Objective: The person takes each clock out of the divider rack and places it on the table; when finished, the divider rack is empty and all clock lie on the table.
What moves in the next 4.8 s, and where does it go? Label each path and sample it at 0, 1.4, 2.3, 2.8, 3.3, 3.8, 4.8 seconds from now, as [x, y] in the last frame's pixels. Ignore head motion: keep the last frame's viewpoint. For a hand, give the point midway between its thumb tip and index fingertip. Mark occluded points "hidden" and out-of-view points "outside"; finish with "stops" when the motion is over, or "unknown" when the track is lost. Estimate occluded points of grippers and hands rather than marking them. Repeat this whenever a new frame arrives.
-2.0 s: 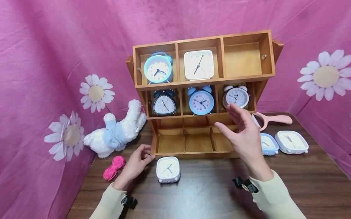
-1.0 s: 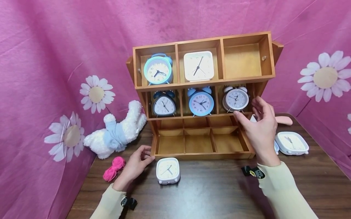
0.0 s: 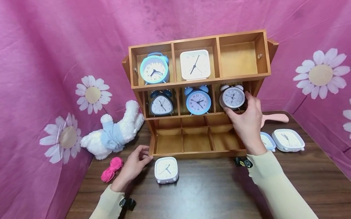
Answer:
white round twin-bell alarm clock: [233, 97] [233, 98] [230, 113] [223, 129] [212, 144] [205, 158] [198, 170]
right hand: [241, 99] [239, 99] [237, 116] [230, 133] [218, 148] [211, 161] [203, 175]

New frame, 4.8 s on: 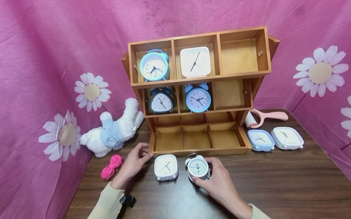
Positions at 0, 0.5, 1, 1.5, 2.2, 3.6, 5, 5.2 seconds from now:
right hand: [202, 172] [202, 173] [200, 173] [199, 170] [200, 152] [209, 110] [203, 101] [203, 101]

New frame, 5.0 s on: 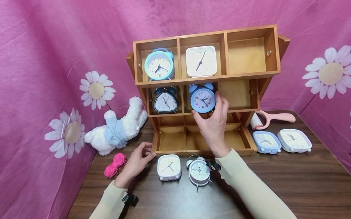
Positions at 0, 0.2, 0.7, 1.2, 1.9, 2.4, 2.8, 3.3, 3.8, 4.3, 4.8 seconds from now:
light blue twin-bell alarm clock: [203, 100] [203, 100] [202, 100] [201, 101] [205, 111] [213, 121] [226, 133] [233, 150] [232, 161] [229, 172] [230, 173]
right hand: [208, 101] [208, 101] [207, 101] [206, 103] [211, 114] [220, 125] [232, 137] [241, 154] [240, 166] [236, 175] [236, 175]

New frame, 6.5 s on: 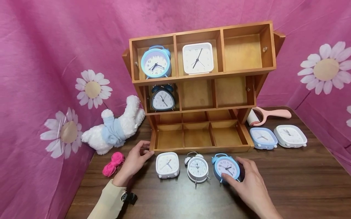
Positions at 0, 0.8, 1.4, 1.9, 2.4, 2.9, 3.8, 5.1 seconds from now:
right hand: [235, 167] [234, 156] [216, 141] [196, 132] [179, 116] [171, 106] [166, 101] [162, 99]

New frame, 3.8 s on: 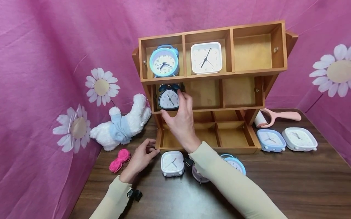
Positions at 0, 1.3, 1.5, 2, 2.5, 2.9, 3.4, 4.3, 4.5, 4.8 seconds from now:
dark teal triangular alarm clock: [169, 99] [166, 98] [166, 98] [169, 99] [175, 102] [183, 106] [201, 114] [221, 126] [226, 130] [234, 135]
right hand: [173, 100] [169, 98] [169, 99] [172, 99] [177, 103] [186, 109] [205, 117] [226, 129] [231, 133] [240, 139]

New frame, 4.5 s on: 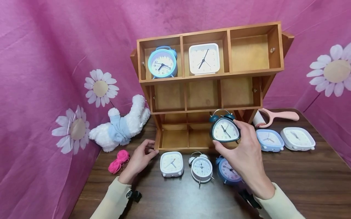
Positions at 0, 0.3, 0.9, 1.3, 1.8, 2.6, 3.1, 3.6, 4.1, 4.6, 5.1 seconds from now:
dark teal triangular alarm clock: [225, 130] [233, 135] [247, 147] [259, 157] [264, 166] [262, 168] stops
right hand: [230, 133] [238, 139] [252, 152] [265, 161] [270, 168] [268, 170] [268, 169] [269, 168] [267, 165] [259, 147] [246, 122]

